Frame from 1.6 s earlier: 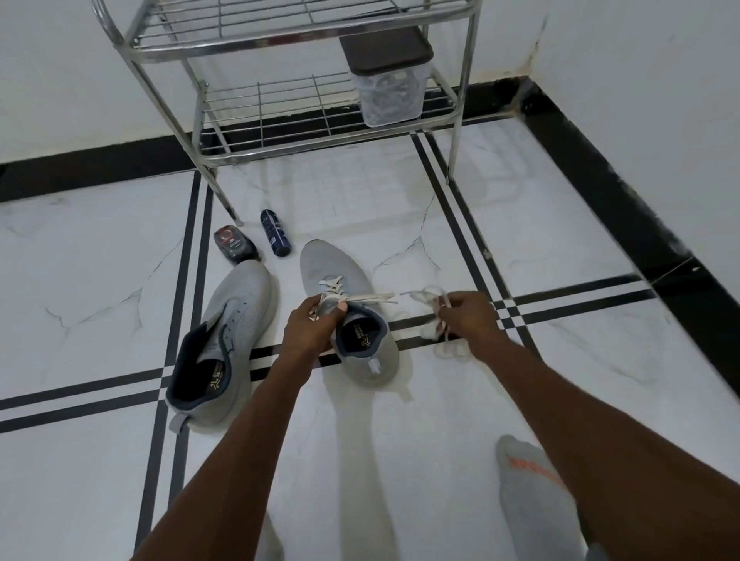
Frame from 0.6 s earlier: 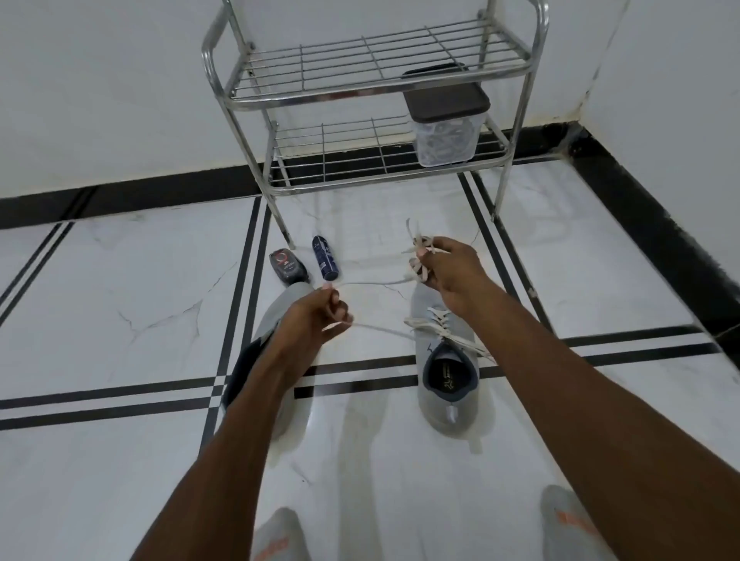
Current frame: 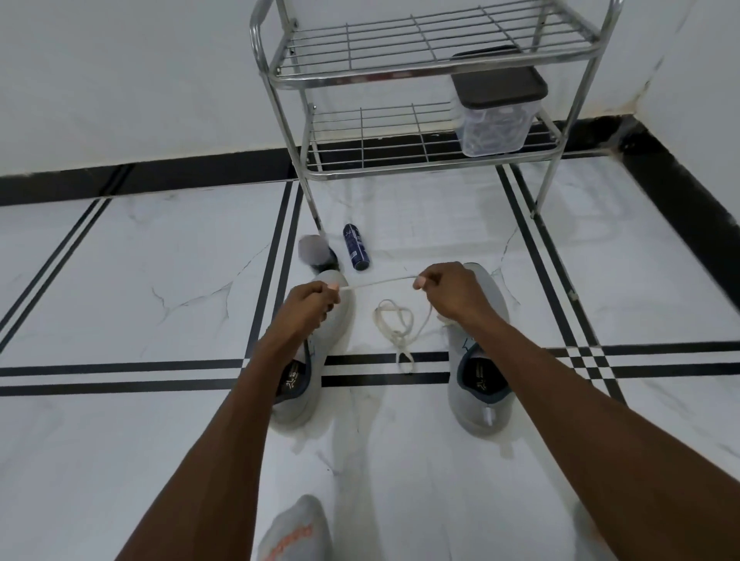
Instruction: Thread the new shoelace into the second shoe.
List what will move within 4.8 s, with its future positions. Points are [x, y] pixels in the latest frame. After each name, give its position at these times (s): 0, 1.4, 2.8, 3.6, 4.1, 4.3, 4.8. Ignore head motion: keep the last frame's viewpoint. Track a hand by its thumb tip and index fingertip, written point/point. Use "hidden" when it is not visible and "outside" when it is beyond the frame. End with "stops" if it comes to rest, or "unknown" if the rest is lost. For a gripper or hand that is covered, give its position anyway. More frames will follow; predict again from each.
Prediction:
grey sneaker with dark lining: [310, 353] [388, 364] [394, 368] [394, 371] stops
white shoelace: [395, 322] [423, 350] [389, 329] [370, 325] [369, 327] stops
left hand: [334, 291]/[338, 305] [366, 336]/[367, 325] [371, 320]/[381, 333] [293, 319]/[285, 312] [274, 324]/[264, 323] [360, 325]/[353, 311] [343, 324]/[333, 306]
right hand: [426, 282]/[416, 288] [407, 315]/[394, 311] [395, 334]/[388, 331] [392, 332]/[395, 327] [397, 332]/[400, 328] [389, 333]/[389, 327] [392, 335]/[390, 328]

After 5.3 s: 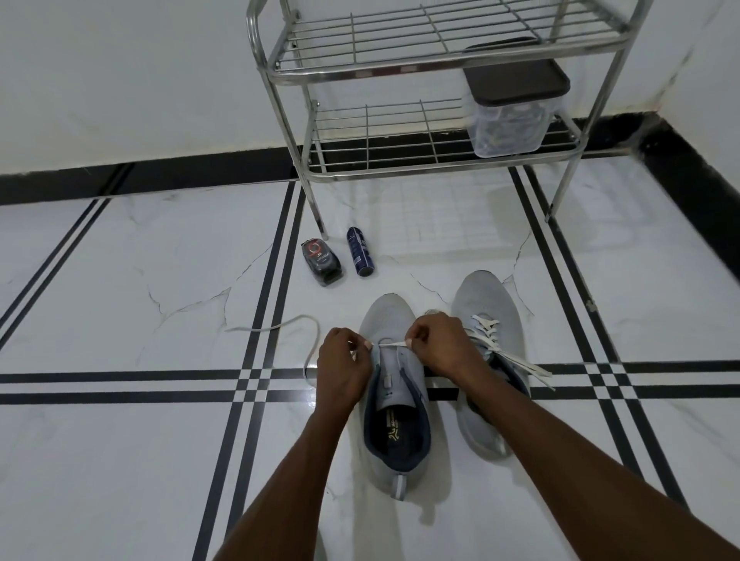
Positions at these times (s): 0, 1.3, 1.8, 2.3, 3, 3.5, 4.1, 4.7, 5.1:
white shoelace: [376, 344] [357, 333] [354, 334] [375, 330] [313, 347] [310, 352] [313, 349] [331, 338] [365, 326]
left hand: [364, 341]/[364, 347] [318, 301]/[320, 301] [324, 312]/[317, 315] [376, 319]/[377, 320] [385, 340]/[385, 339] [386, 338]/[388, 342] [391, 344]/[393, 344] [396, 344]/[392, 355] [402, 347]/[399, 347]
right hand: [412, 340]/[408, 344] [403, 299]/[410, 304] [400, 310]/[407, 314] [408, 314]/[408, 317] [390, 357]/[414, 355] [412, 352]/[402, 357] [402, 356]/[398, 351] [427, 324]/[422, 328] [413, 345]/[407, 329]

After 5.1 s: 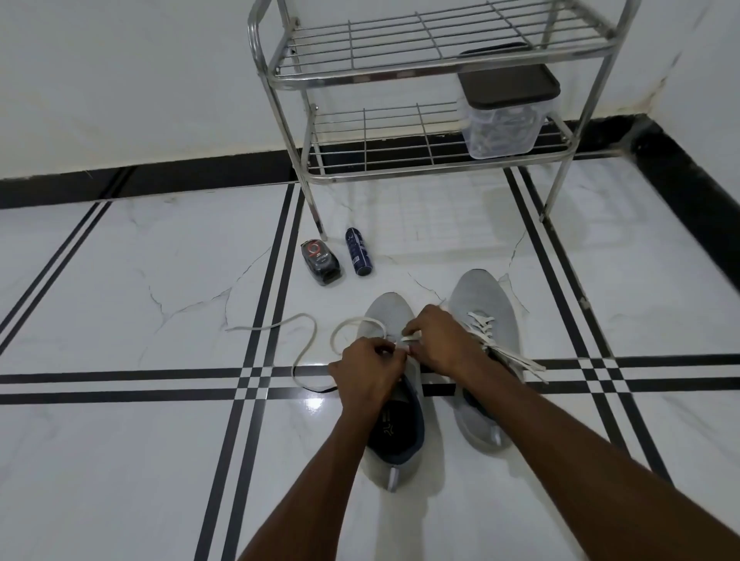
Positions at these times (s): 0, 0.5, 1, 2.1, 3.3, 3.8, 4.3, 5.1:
white shoelace: [364, 324] [396, 335] [407, 333] [387, 342] [387, 335] [376, 313] [388, 213] [375, 49]
left hand: [400, 343]/[397, 344] [395, 347]/[396, 347] [390, 348]/[393, 351] [359, 344]/[349, 351] [367, 331]/[370, 340] [357, 309]/[372, 313] [337, 157]/[365, 169] outside
right hand: [411, 342]/[405, 327] [428, 324]/[426, 292] [456, 301]/[453, 287] [412, 320]/[423, 314] [420, 322]/[416, 327] [392, 295]/[379, 305] [388, 150]/[366, 174] outside

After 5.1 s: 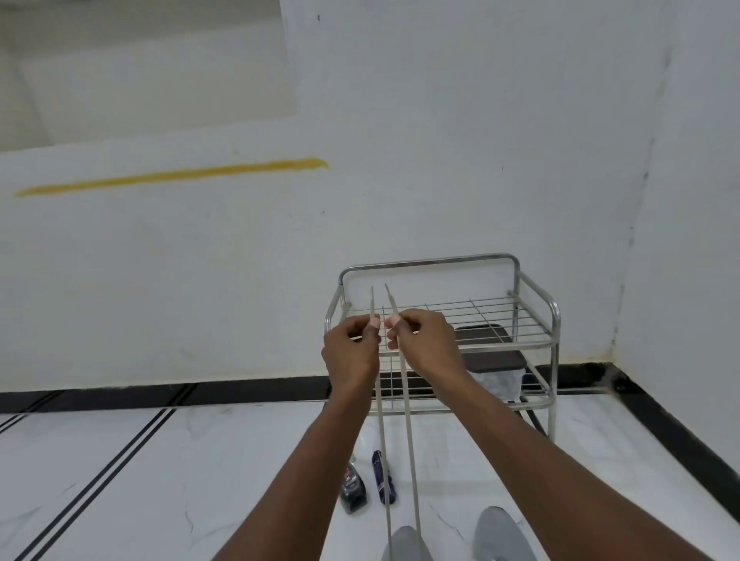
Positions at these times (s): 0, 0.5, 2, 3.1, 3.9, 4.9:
grey sneaker with dark lining: [406, 546] [406, 546] outside outside outside outside
white shoelace: [402, 376] [397, 375] outside outside stops
left hand: [373, 317]/[380, 317] [373, 310]/[377, 312] outside outside outside outside
right hand: [397, 314]/[387, 325] [388, 311]/[378, 327] outside outside outside outside

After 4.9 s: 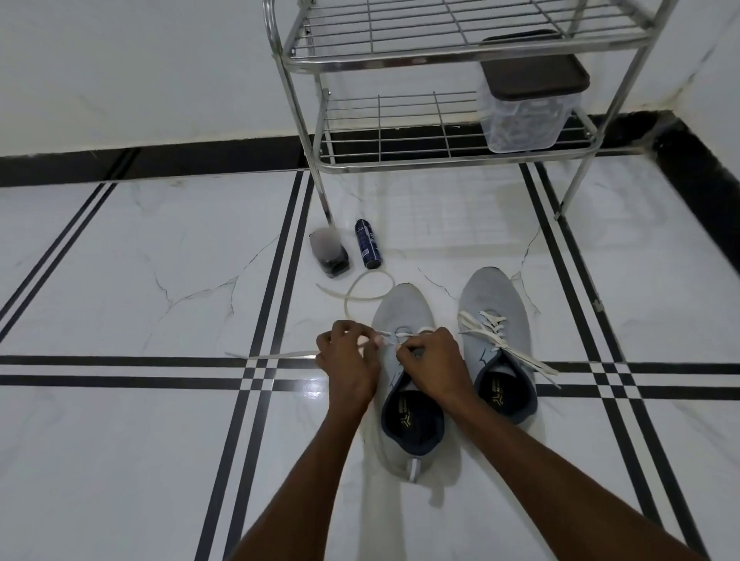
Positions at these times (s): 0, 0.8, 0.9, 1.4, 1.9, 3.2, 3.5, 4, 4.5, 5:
white shoelace: [382, 335] [381, 339] [378, 341] [359, 330] [356, 324] [402, 336] [413, 339] [411, 341] [409, 340] [402, 336]
left hand: [371, 340]/[375, 339] [378, 340]/[364, 338] [365, 331]/[358, 338] [304, 304]/[311, 332] [328, 310]/[332, 337] [399, 328]/[399, 331] [405, 348]/[410, 344] [409, 341]/[408, 339] [415, 342]/[413, 362] [413, 352]/[409, 352]
right hand: [402, 349]/[396, 359] [406, 350]/[401, 361] [406, 349]/[406, 362] [403, 290]/[401, 274] [362, 313]/[365, 271] [407, 357]/[421, 352] [434, 350]/[426, 356] [431, 350]/[414, 346] [429, 336]/[427, 341] [434, 337]/[428, 340]

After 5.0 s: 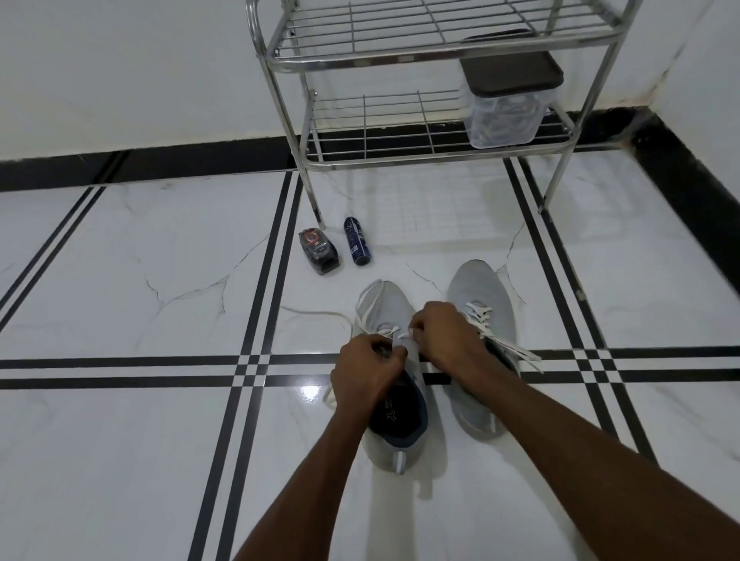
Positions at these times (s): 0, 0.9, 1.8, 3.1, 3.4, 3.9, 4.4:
grey sneaker with dark lining: [395, 376] [390, 377] [387, 378] [386, 382] [386, 382] [387, 379] [379, 374]
white shoelace: [391, 329] [390, 328] [384, 334] [385, 330] [388, 328] [376, 320] [370, 318]
left hand: [400, 343]/[397, 343] [393, 345]/[390, 344] [359, 344]/[361, 346] [395, 288]/[398, 290] [401, 296]/[404, 294] [369, 326]/[360, 324] [366, 344]/[369, 342]
right hand: [421, 328]/[416, 331] [426, 321]/[417, 285] [407, 342]/[412, 342] [412, 283]/[417, 291] [408, 286]/[414, 291] [396, 322]/[394, 325] [386, 340]/[383, 343]

